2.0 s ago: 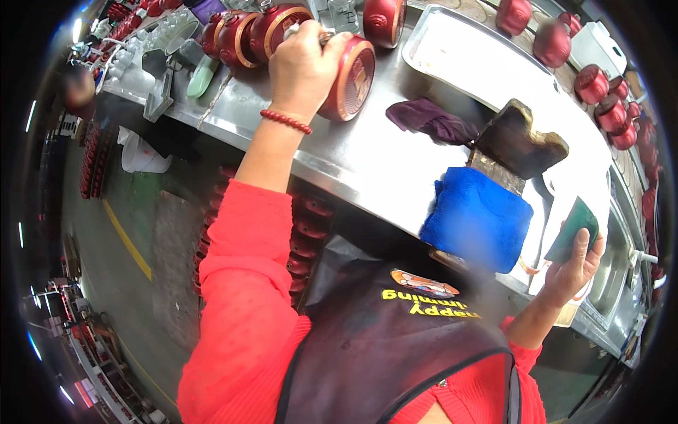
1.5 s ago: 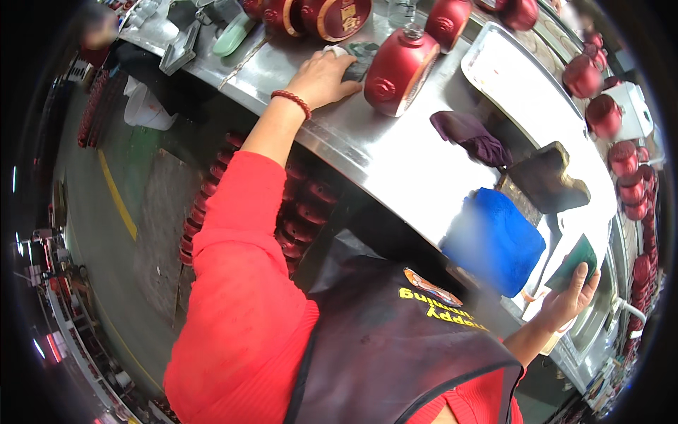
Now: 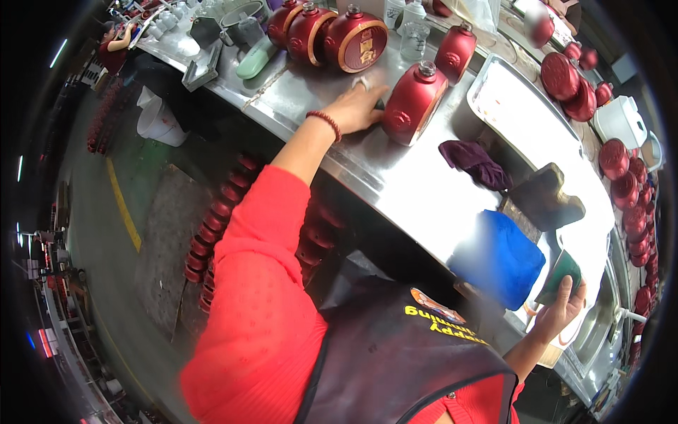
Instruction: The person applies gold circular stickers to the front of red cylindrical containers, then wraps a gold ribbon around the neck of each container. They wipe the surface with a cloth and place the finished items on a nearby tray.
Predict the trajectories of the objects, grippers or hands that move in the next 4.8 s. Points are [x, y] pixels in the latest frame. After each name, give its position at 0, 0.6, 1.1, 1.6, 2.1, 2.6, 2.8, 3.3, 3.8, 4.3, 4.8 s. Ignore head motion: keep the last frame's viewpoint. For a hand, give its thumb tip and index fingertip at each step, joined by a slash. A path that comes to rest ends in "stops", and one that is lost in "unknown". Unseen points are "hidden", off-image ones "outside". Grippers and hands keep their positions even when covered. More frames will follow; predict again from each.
green scraper card: [559, 278] [559, 283] [571, 295] [568, 259] [563, 243] [563, 277] [559, 267] [612, 223] hidden hidden hidden
worn dark gray-green scraper: [379, 104] [466, 190] [527, 236] stops
mint green glasses case: [256, 58] [256, 58] [256, 58] [259, 59] hidden outside outside outside outside hidden outside
left hand: [381, 115]/[385, 85] [450, 205]/[478, 174] [453, 178]/[458, 166] [262, 68]/[246, 58] unknown
right hand: [568, 279]/[571, 270] [566, 284]/[572, 272] [582, 298]/[585, 289] [575, 260]/[578, 250] [570, 243]/[570, 236] [571, 280]/[574, 271] [567, 268]/[570, 261] [614, 225]/[621, 202] unknown

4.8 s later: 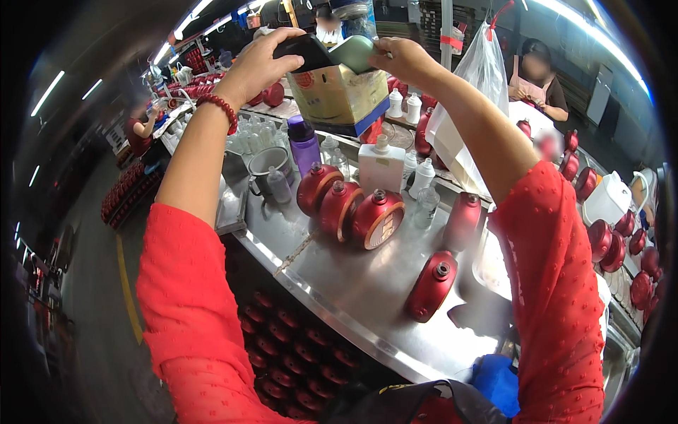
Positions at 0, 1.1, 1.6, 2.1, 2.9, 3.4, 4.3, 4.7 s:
round red bottle with gold ring and label: [432, 286] [432, 286] [424, 279] [401, 246] [417, 231] stops
left hand: [300, 58]/[299, 33] [473, 379]/[484, 352] [432, 305]/[398, 270] [409, 271]/[381, 246] [372, 122]/[361, 118] [300, 38]/[295, 36] [524, 299]/[531, 298] [536, 360]/[542, 361]
right hand: [366, 59]/[367, 42] [580, 352]/[578, 339] [582, 345]/[584, 332] [581, 344]/[581, 333] [595, 291]/[595, 276] [592, 318]/[593, 303] [559, 361]/[564, 349] [552, 378]/[563, 364]

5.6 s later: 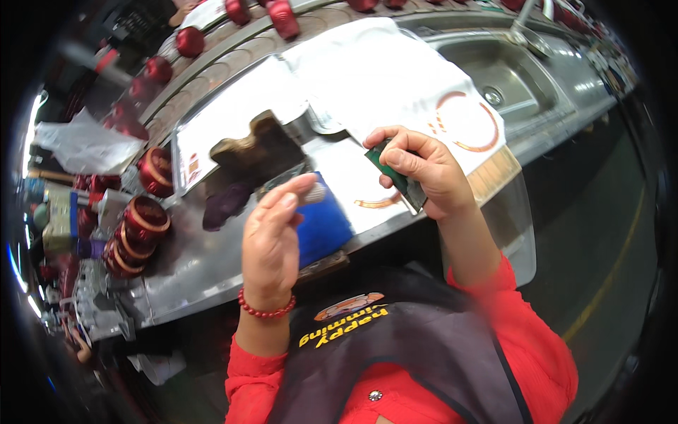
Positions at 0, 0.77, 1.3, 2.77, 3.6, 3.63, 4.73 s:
round red bottle with embossed face: hidden hidden hidden [239, 41] [244, 168] [258, 178] [272, 188]
left hand: [286, 199]/[305, 177] [196, 195]/[202, 173] [192, 201]/[198, 181] [251, 217]/[261, 215] [267, 180]/[197, 143] [259, 186]/[218, 149] [263, 206]/[247, 178]
right hand: [389, 153]/[393, 168] [545, 199]/[543, 201] [546, 200]/[550, 180] [220, 30]/[231, 25] [219, 100]/[242, 85] [234, 110]/[255, 97] [290, 82]/[276, 86]

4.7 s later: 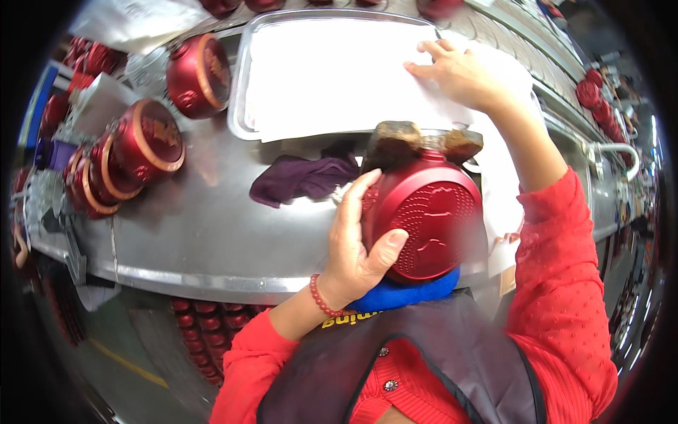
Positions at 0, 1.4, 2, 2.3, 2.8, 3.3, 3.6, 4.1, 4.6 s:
green scraper card: hidden hidden [571, 197] hidden hidden hidden hidden hidden [475, 206]
round red bottle with embossed face: [422, 217] [416, 219] [412, 207] [424, 218] stops
gold character sticker: hidden hidden [503, 232] [428, 234] stops
left hand: [404, 233]/[372, 172] [401, 217]/[350, 151] [393, 200]/[358, 150] [419, 240]/[357, 171] [424, 244]/[364, 178] [422, 246]/[361, 178] [424, 245]/[364, 180] stops
right hand: [435, 74]/[410, 63] [484, 86]/[489, 86] [538, 204]/[544, 198] [440, 196]/[447, 182] [433, 191]/[442, 178] [429, 192]/[445, 181] [429, 192]/[446, 181] [431, 191]/[446, 179] [441, 224]/[446, 194]

